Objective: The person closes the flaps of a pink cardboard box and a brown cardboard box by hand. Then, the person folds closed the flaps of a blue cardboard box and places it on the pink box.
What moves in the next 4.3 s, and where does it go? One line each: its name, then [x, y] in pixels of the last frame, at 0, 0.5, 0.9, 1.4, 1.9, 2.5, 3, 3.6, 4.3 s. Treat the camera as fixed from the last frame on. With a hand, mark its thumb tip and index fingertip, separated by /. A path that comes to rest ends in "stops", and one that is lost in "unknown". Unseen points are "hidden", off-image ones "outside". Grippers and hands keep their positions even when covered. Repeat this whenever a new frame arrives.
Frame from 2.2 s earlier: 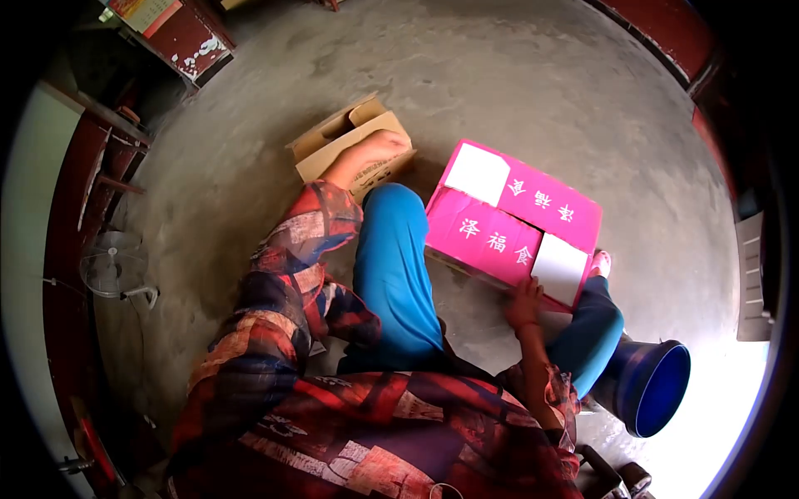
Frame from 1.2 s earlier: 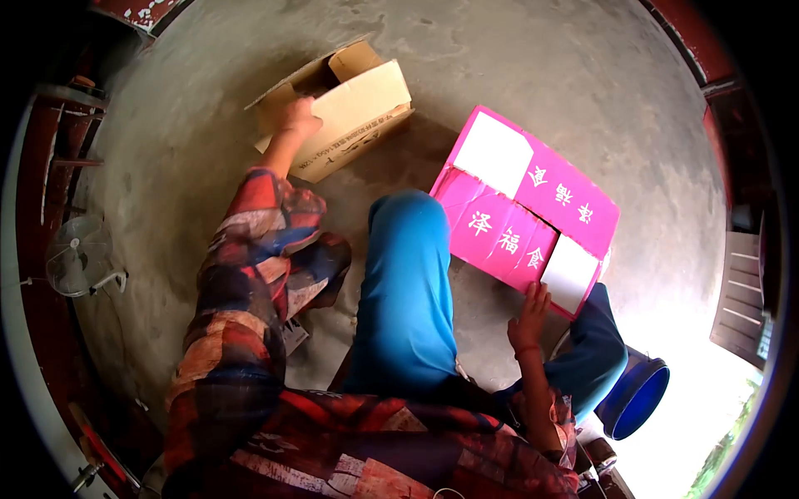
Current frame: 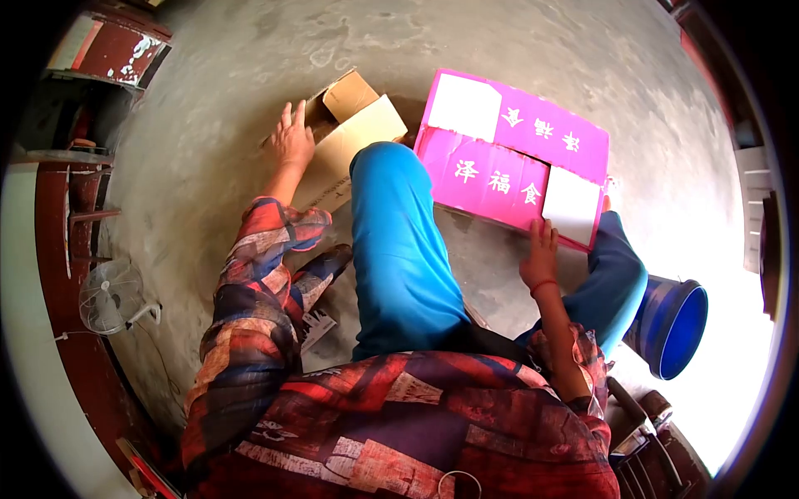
brown cardboard box: [340, 137] [339, 133] [334, 133] [334, 131] [321, 142] stops
left hand: [311, 129]/[301, 100] [329, 136]/[311, 98] [331, 144]/[329, 130] [346, 155]/[328, 130] [459, 145]/[459, 129] [470, 160]/[471, 147] [479, 126]/[476, 122] [467, 108]/[460, 111] [457, 101]/[454, 104]
right hand: [531, 259]/[537, 222] [531, 258]/[536, 220] [529, 258]/[534, 219] [528, 258]/[536, 219] [518, 235]/[527, 210] [519, 239]/[525, 206] [503, 208]/[505, 182] [391, 149]/[380, 118] [406, 156]/[394, 133]

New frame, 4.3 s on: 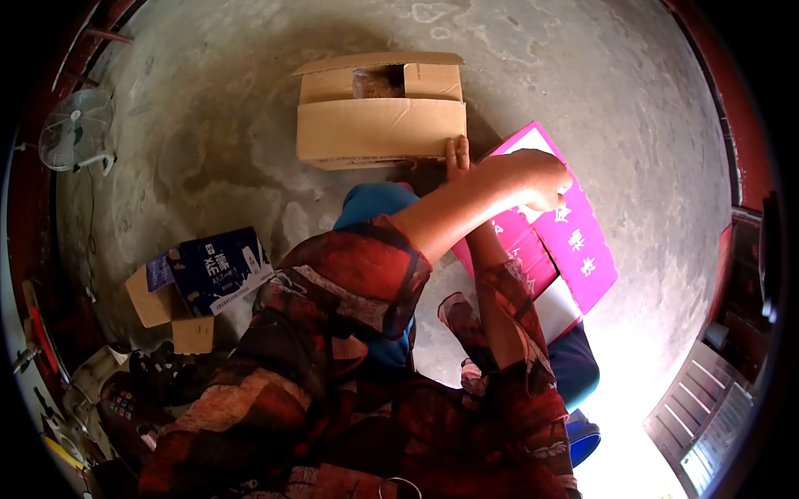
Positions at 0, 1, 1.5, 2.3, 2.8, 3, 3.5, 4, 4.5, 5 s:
left hand: [553, 199]/[545, 194] [571, 156]/[561, 158] [441, 81]/[445, 81] [305, 112]/[302, 108] [310, 118]/[305, 106] [311, 119]/[298, 104] [330, 141]/[324, 122] [349, 205]/[352, 192] [184, 235]/[183, 225] [179, 283]/[172, 279]
right hand: [452, 181]/[455, 151] [431, 121]/[434, 92] [428, 116]/[426, 85] [431, 123]/[435, 95] [436, 133]/[433, 96] [432, 162]/[425, 124] [507, 299]/[515, 274] [499, 341]/[500, 330] [491, 340]/[491, 325] [491, 339]/[490, 321]

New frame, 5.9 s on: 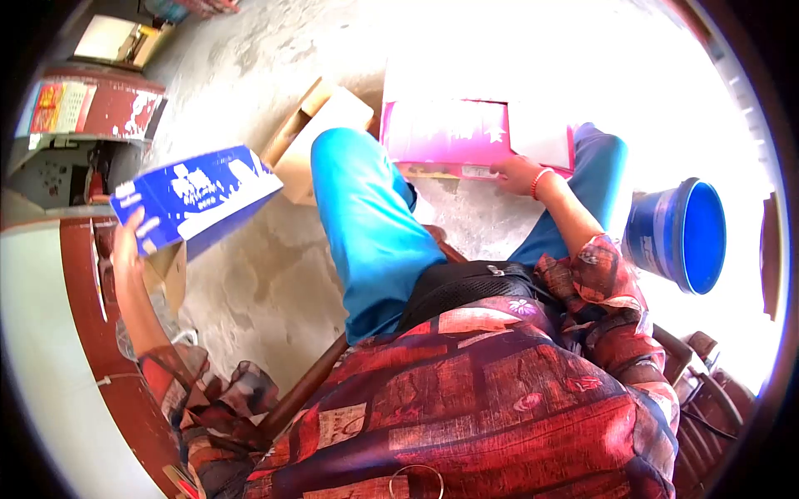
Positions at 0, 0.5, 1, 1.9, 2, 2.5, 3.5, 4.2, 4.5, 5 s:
blue cardboard box: [200, 200] [440, 42] [542, 56] [520, 79] [514, 78] [500, 67] [499, 93] [508, 85] [520, 84] [508, 87]
left hand: [141, 209]/[143, 203] outside outside/[561, 3] [514, 3]/[524, 23] [507, 2]/[515, 29] [486, 144]/[516, 76] [501, 60]/[460, 4] outside [486, 10]/outside [489, 32]/[477, 2]
right hand: [503, 180]/[494, 172] [511, 109]/[518, 81] [578, 106]/[572, 97] [542, 16]/[549, 8] [533, 11]/[534, 9] [501, 5]/[503, 6] [495, 19]/[498, 17] [508, 18]/[504, 9] [516, 17]/[515, 6] [520, 22]/[511, 5]

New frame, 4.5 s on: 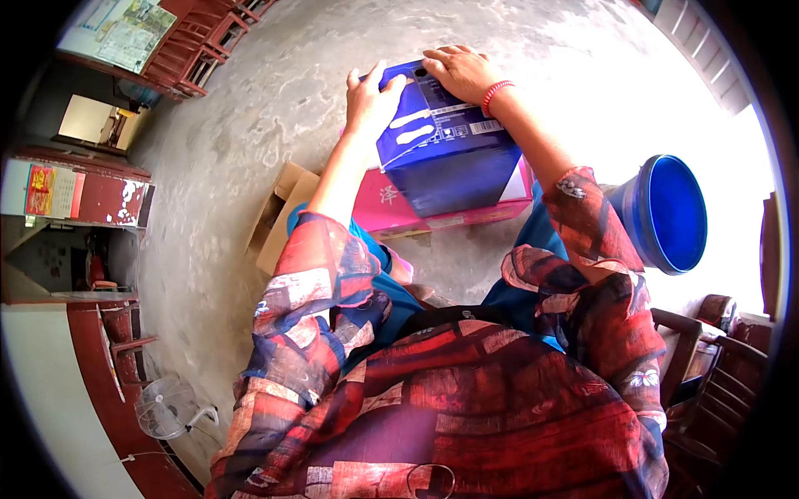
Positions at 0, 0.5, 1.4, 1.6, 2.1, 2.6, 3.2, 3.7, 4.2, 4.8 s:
blue cardboard box: [449, 140] [439, 147] [433, 140] [439, 142] [422, 151] [413, 162] [423, 157] [425, 156] [416, 160] [427, 155]
left hand: [402, 79]/[379, 64] [408, 101]/[392, 74] [416, 99]/[412, 58] [421, 101]/[419, 60] [415, 108]/[409, 71] [407, 109]/[389, 67] [434, 128]/[429, 69] [431, 102]/[430, 58] [428, 115]/[432, 72] [439, 115]/[440, 82]
right hand: [430, 76]/[430, 62] [438, 78]/[427, 63] [434, 66]/[418, 52] [450, 62]/[433, 47] [414, 76]/[413, 72] [403, 73]/[417, 76] [411, 54]/[434, 83] [412, 53]/[427, 76] [415, 37]/[418, 73] [428, 42]/[425, 67]

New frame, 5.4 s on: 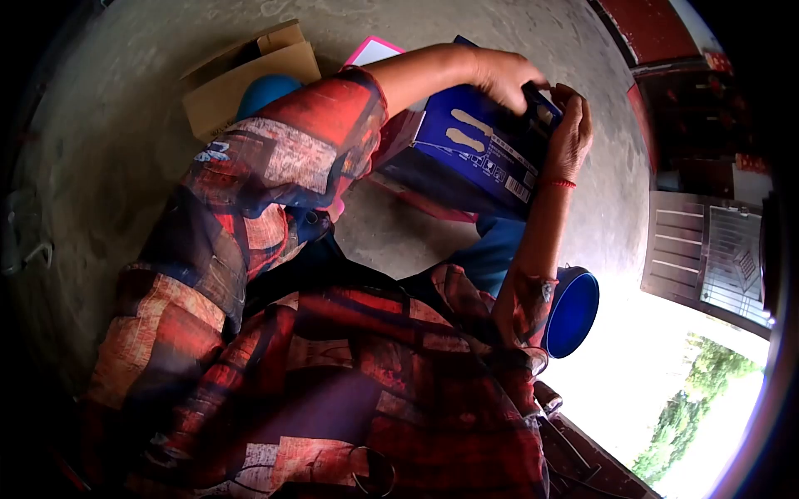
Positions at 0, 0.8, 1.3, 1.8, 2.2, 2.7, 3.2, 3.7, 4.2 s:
left hand: [520, 110]/[554, 87] [507, 108]/[557, 83] [498, 120]/[542, 87] [498, 124]/[550, 90] [500, 122]/[543, 93] [502, 124]/[541, 93] [504, 120]/[542, 92] [503, 121]/[545, 92] [508, 77]/[552, 45]
right hand: [579, 98]/[561, 87] [571, 94]/[554, 90] [585, 115]/[562, 100] [573, 114]/[552, 103] [577, 115]/[554, 103] [577, 116]/[555, 102] [577, 116]/[554, 104] [575, 116]/[553, 104] [544, 123]/[545, 107]

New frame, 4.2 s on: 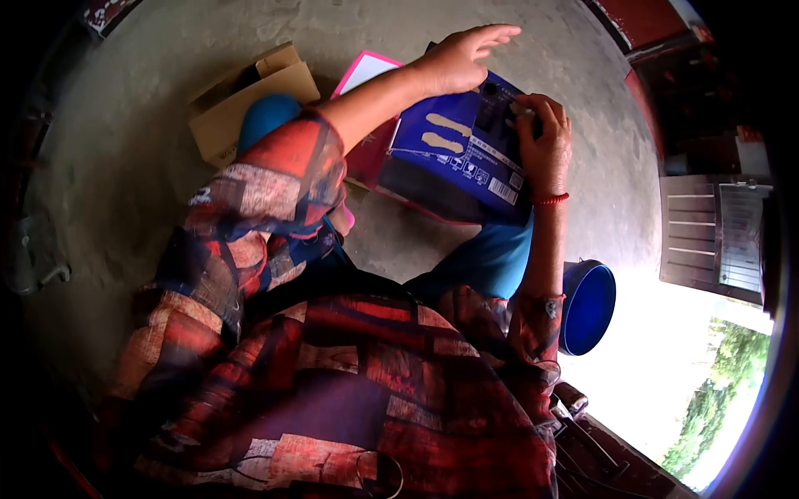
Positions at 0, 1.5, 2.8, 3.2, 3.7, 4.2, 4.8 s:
blue cardboard box: [462, 145] [473, 140] [479, 138] [478, 140] [478, 142] [473, 145] [486, 149]
left hand: [483, 75]/[521, 35] [466, 85]/[467, 57] [467, 82]/[470, 57] [467, 83]/[470, 57] [468, 84]/[471, 58] [472, 92]/[483, 54] [470, 109]/[471, 40]
right hand: [526, 116]/[525, 100] [534, 120]/[533, 99] [538, 122]/[535, 99] [537, 125]/[534, 99] [503, 119]/[507, 80] [477, 113]/[469, 59] [476, 105]/[499, 43]

